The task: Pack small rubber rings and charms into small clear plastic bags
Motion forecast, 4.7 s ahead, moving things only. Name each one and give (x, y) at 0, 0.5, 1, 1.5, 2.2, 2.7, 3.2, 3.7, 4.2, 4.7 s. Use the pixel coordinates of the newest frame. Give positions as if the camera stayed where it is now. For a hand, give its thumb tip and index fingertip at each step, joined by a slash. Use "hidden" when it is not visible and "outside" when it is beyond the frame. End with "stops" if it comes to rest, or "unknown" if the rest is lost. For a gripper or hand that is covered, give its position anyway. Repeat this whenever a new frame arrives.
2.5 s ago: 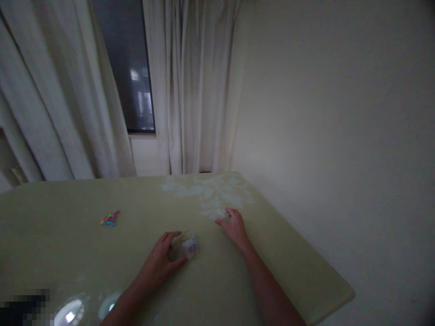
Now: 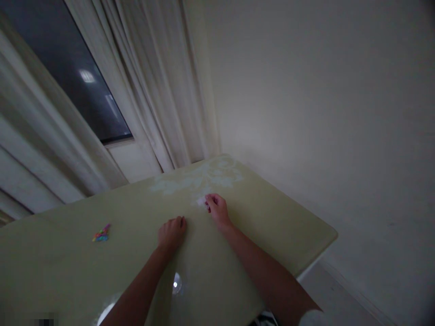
small clear plastic box: (202, 201) (198, 206) (195, 208) (192, 211) (194, 224) (194, 222) (194, 224) stops
pile of multicolored rubber rings: (170, 233) (171, 233) hidden hidden (147, 253) hidden hidden hidden (136, 259) (137, 258)
left hand: (184, 219)/(183, 226) (161, 216)/(165, 230) (179, 234)/(176, 224) (177, 223)/(175, 236) (142, 227)/(158, 228) (182, 239)/(181, 238) (153, 240)/(149, 247) (165, 240)/(168, 242) (140, 226)/(143, 237) (132, 245)/(134, 241)
right hand: (206, 195)/(206, 199) (201, 199)/(201, 204) (199, 204)/(198, 206) (197, 206)/(197, 207) (194, 218)/(195, 212) (195, 218)/(196, 211) (195, 219)/(195, 213) stops

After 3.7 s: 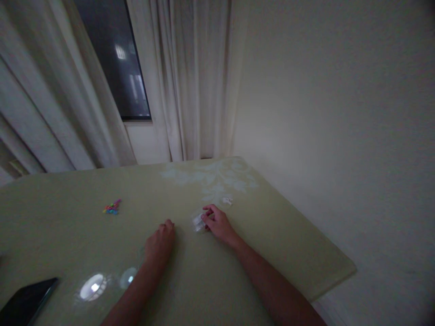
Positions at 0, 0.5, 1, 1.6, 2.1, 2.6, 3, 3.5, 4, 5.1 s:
small clear plastic box: (200, 222) (199, 221) (198, 222) (204, 220) (201, 225) (200, 226) (200, 226) (196, 231) (199, 229) hidden
left hand: (169, 229)/(170, 231) (150, 210)/(151, 221) (138, 226)/(139, 223) (152, 230)/(155, 232) (162, 228)/(162, 231) (157, 228)/(159, 230) (167, 230)/(169, 234) (161, 232)/(163, 235) (167, 240)/(167, 243) (164, 252)/(166, 254)
right hand: (202, 216)/(202, 210) (202, 216)/(202, 210) (202, 218)/(201, 211) (207, 215)/(206, 208) (205, 219)/(205, 210) (205, 220)/(205, 210) (204, 220)/(204, 211) (201, 224)/(200, 213) (203, 222)/(202, 212) (191, 230)/(192, 233)

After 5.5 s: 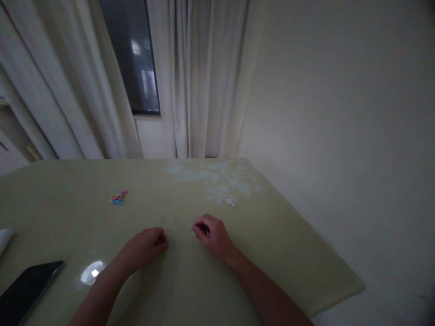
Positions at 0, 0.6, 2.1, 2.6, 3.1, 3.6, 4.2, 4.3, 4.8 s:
left hand: (163, 243)/(161, 245) (163, 241)/(161, 245) (192, 229)/(190, 227) (165, 215)/(163, 214) (156, 232)/(155, 236) (153, 226)/(154, 230) (153, 236)/(154, 239) (154, 233)/(154, 237) (181, 225)/(182, 223)

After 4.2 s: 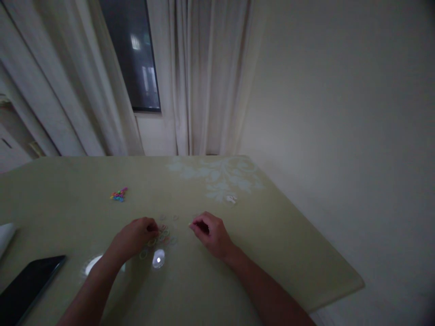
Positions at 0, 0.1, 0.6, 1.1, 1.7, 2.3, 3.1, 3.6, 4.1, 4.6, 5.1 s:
left hand: (154, 232)/(155, 235) (154, 230)/(155, 233) (181, 221)/(182, 220) (191, 225)/(193, 224) (193, 227)/(193, 226) (163, 220)/(161, 224) (156, 230)/(154, 234) (161, 225)/(162, 225) (157, 225)/(161, 224) (158, 220)/(160, 222) (159, 217)/(159, 219)
right hand: (191, 227)/(192, 228) (191, 227)/(192, 228) (191, 227)/(189, 227) (193, 223)/(193, 225) (193, 225)/(193, 219) (193, 225)/(192, 227) (193, 226)/(192, 227) (192, 226)/(192, 228) (191, 227)/(192, 229) stops

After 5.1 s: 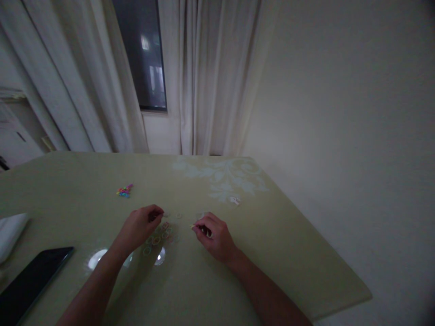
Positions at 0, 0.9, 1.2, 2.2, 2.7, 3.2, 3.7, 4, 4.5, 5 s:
left hand: (163, 215)/(163, 217) (157, 215)/(159, 215) (159, 215)/(159, 217) (194, 223)/(192, 226) (190, 223)/(193, 226) (193, 227)/(197, 225) (195, 225)/(192, 227) (195, 226)/(197, 226) (175, 212)/(173, 209) (153, 239)/(156, 240)

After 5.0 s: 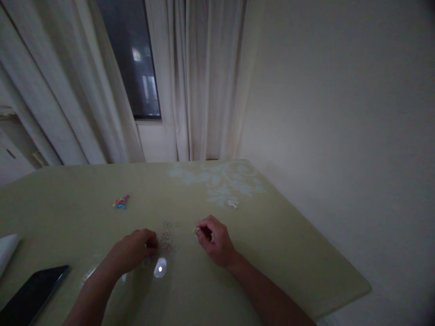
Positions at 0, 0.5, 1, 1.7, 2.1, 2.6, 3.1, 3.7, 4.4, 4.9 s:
bunch of yellow rubber rings: (196, 230) (194, 231) (194, 233) (195, 231) (196, 230) (196, 230) (195, 231) (195, 230) (194, 232) (209, 211)
left hand: (152, 250)/(156, 251) (177, 228)/(177, 230) (191, 230)/(190, 230) (189, 237)/(194, 233) (171, 224)/(172, 221) (151, 250)/(154, 251) (193, 236)/(194, 231) (197, 233)/(194, 233) (195, 233)/(192, 242) (190, 226)/(193, 218)
right hand: (198, 231)/(197, 233) (197, 232)/(195, 234) (196, 235)/(195, 235) (197, 232)/(194, 229) (198, 232)/(195, 233) (200, 230)/(197, 231) (197, 233)/(195, 232) (197, 232)/(194, 232) (197, 234)/(196, 235) (211, 211)/(209, 215)

